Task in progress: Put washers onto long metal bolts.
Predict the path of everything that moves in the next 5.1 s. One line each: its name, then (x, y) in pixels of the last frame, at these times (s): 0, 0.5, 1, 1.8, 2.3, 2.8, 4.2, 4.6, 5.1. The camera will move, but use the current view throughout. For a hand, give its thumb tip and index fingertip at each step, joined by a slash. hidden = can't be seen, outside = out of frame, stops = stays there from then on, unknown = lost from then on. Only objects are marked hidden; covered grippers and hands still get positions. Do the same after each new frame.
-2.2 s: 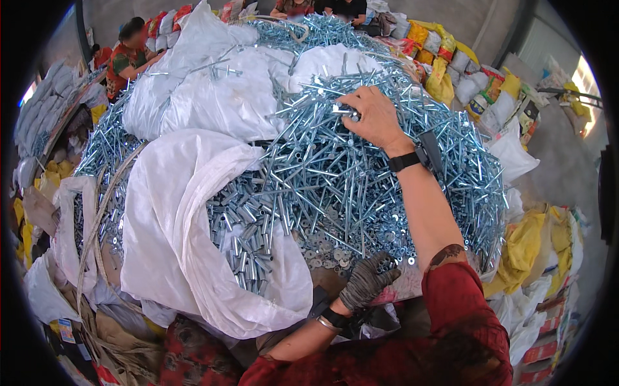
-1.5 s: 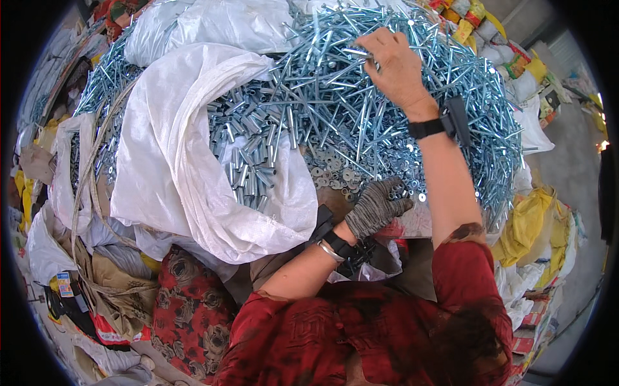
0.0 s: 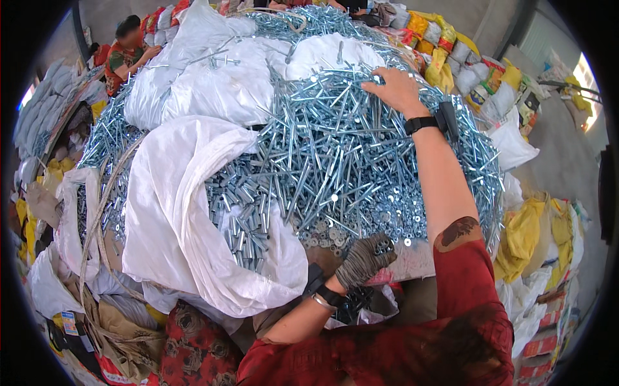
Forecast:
handful of short metal sleeves: (383, 248) (379, 244) (380, 244) (370, 234) (363, 227) (350, 246) (359, 281) (332, 267) (352, 279)
few short metal sleeves: (377, 79) (384, 104) (385, 117) hidden hidden hidden hidden hidden hidden
long metal bolt: hidden hidden hidden hidden hidden hidden (378, 307) (342, 270) (362, 266)
long metal bolt: hidden hidden hidden hidden hidden (393, 254) (394, 252) (394, 252) (382, 242)
left hand: (393, 253)/(389, 244) (390, 253)/(387, 245) (390, 254)/(387, 243) (376, 248)/(382, 236) (380, 236)/(375, 235) (361, 252)/(364, 249) (350, 269)/(362, 277) (350, 268)/(352, 275) (372, 286)/(369, 284)
right hand: (367, 83)/(374, 65) (379, 109)/(376, 101) (378, 117)/(379, 112) (405, 149)/(402, 131) (431, 242)/(433, 238) (411, 243)/(408, 239) (387, 336)/(398, 326) (352, 301)/(372, 295) (398, 238)/(398, 231)

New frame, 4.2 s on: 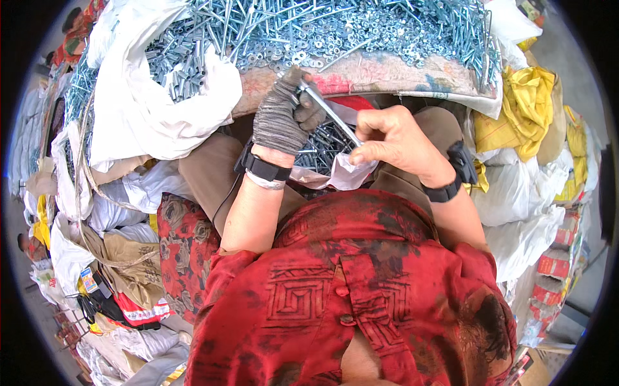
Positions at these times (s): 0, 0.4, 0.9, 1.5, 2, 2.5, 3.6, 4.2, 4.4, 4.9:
handful of short metal sleeves: (301, 85) (267, 75) (295, 86) (296, 87) (302, 94) (309, 90) hidden (324, 112) (327, 112) (341, 123)
long metal bolt: (331, 114) (281, 78) (304, 70) (304, 72) (312, 79) (315, 72) (362, 104) (340, 85) (345, 83) (365, 99)
long metal bolt: (345, 55) (345, 55) (344, 62) (359, 29) (359, 29) hidden hidden hidden hidden hidden
flat metal washer: hidden hidden hidden hidden hidden hidden (389, 86) (335, 107) (338, 106) (352, 117)
left hand: (284, 70)/(303, 78) (289, 73)/(296, 84) (317, 87)/(322, 95) (316, 85)/(319, 97) (326, 93)/(325, 101) (329, 92)/(328, 101) (343, 130)/(339, 116) (344, 118)/(340, 115) (345, 119)/(339, 112) (353, 130)/(349, 115)
right hand: (348, 154)/(370, 148) (301, 114)/(331, 111) (364, 57)/(361, 50) (373, 58)/(366, 56) (385, 56)/(384, 51) (375, 59)/(381, 57) (391, 75)/(380, 80) (377, 64)/(382, 62) (381, 61)/(383, 60) (384, 71)/(381, 72)

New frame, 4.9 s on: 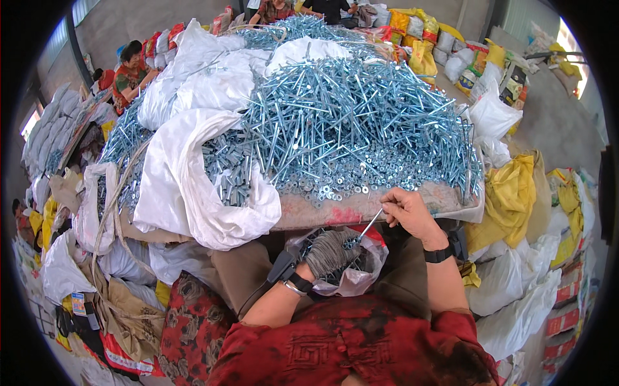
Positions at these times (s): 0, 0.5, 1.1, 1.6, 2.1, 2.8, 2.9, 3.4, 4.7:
handful of short metal sleeves: (350, 244) (341, 233) (330, 223) (342, 233) (343, 237) (313, 211) (323, 218) (333, 218) (342, 233)
long metal bolt: (369, 226) (365, 214) (352, 194) (370, 208) (370, 213) hidden hidden hidden hidden
long metal bolt: hidden hidden hidden hidden hidden hidden hidden (372, 165) (380, 218)
flat metal washer: (359, 239) (354, 232) (343, 216) (358, 224) hidden hidden hidden hidden hidden
left hand: (358, 249)/(356, 237) (359, 243)/(359, 232) (347, 223)/(342, 219) (360, 235)/(355, 224) (355, 240)/(351, 228) (328, 217)/(328, 213) (333, 221)/(336, 220) (335, 222)/(343, 220) (354, 241)/(363, 233)
right hand: (384, 204)/(382, 205) (359, 225)/(355, 223) (372, 194)/(351, 195) (358, 205)/(361, 213) (355, 219)/(363, 227) (369, 280)/(371, 276) (376, 241)/(375, 239) (379, 174)/(386, 170) (425, 198)/(412, 199)

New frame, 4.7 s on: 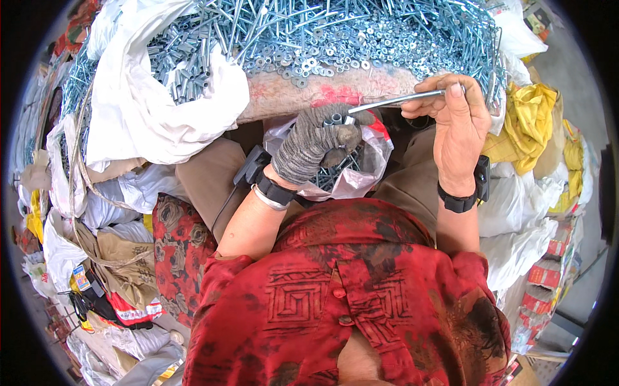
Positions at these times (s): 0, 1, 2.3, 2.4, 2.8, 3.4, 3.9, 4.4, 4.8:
handful of short metal sleeves: (336, 120) (319, 104) (318, 100) (319, 101) (319, 103) hidden hidden hidden hidden
long metal bolt: (397, 100) (316, 85) (314, 86) (315, 87) (315, 88) (313, 86) (335, 92) (370, 110) (370, 118)
flat metal washer: hidden hidden hidden hidden hidden hidden (370, 79) (398, 94) (397, 105)
left hand: (355, 132)/(365, 121) (336, 102)/(337, 108) (335, 101)/(338, 108) (334, 100)/(338, 108) (335, 104)/(338, 113) (333, 104)/(331, 112) (346, 121)/(344, 125) (347, 140)/(342, 126) (340, 139)/(337, 126)
right hand: (462, 86)/(441, 83) (371, 72)/(363, 67) (364, 76)/(369, 75) (366, 79)/(368, 79) (375, 76)/(378, 70) (366, 78)/(371, 74) (368, 79)/(373, 79) (406, 90)/(404, 93) (404, 104)/(394, 102)

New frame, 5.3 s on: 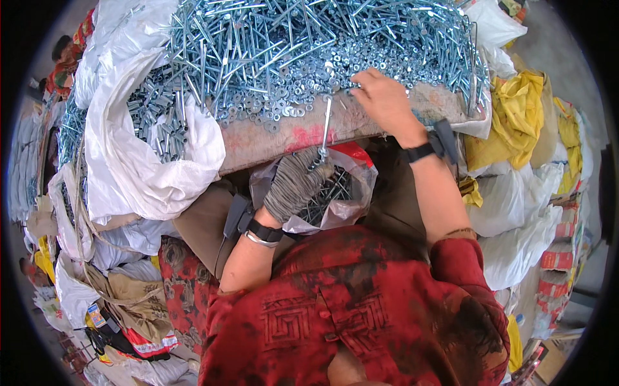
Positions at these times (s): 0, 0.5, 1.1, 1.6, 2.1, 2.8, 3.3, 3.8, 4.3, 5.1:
handful of short metal sleeves: (315, 164) (316, 158) hidden hidden hidden hidden hidden hidden hidden (284, 136)
long metal bolt: (327, 125) (325, 124) (340, 134) (335, 140) (347, 137) (327, 120) (351, 133) (351, 126) (348, 142) hidden
flat metal washer: (323, 152) (323, 147) (335, 157) (333, 159) (332, 161) (317, 140) (335, 152) (333, 146) hidden hidden
left hand: (330, 171)/(327, 167) (331, 164)/(330, 166) (342, 179)/(340, 173) (317, 166)/(311, 156) (338, 174)/(341, 159) (320, 156)/(311, 140) (334, 165)/(331, 151) (332, 164)/(329, 148) (337, 170)/(328, 157) (277, 139)/(292, 132)
right hand: (357, 86)/(353, 76) (359, 79)/(359, 77) (349, 103)/(338, 98) (354, 124)/(353, 121) (336, 158)/(332, 152) (351, 111)/(334, 117) (334, 131)/(342, 143) (329, 123)/(333, 130) (326, 150)/(347, 158) (303, 61)/(297, 57)

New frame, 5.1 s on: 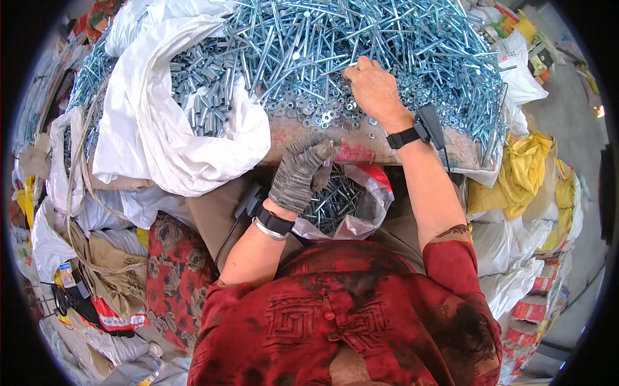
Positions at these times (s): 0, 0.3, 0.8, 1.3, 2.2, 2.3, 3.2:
handful of short metal sleeves: (332, 145) (327, 155) (335, 163) hidden hidden hidden hidden
long metal bolt: (340, 71) (405, 93) (401, 176) (352, 164) (335, 140) (335, 139) (377, 159)
left hand: (327, 146)/(337, 144) (321, 141)/(334, 144) (325, 146)/(345, 151) (322, 146)/(337, 149) (349, 161)/(352, 165) (351, 162)/(354, 166) (357, 189)/(350, 172)
right hand: (356, 80)/(350, 74) (400, 92)/(398, 85) (446, 181)/(441, 172) (388, 183)/(384, 178) (369, 118)/(371, 114) (371, 120)/(373, 116) (409, 137)/(402, 137)

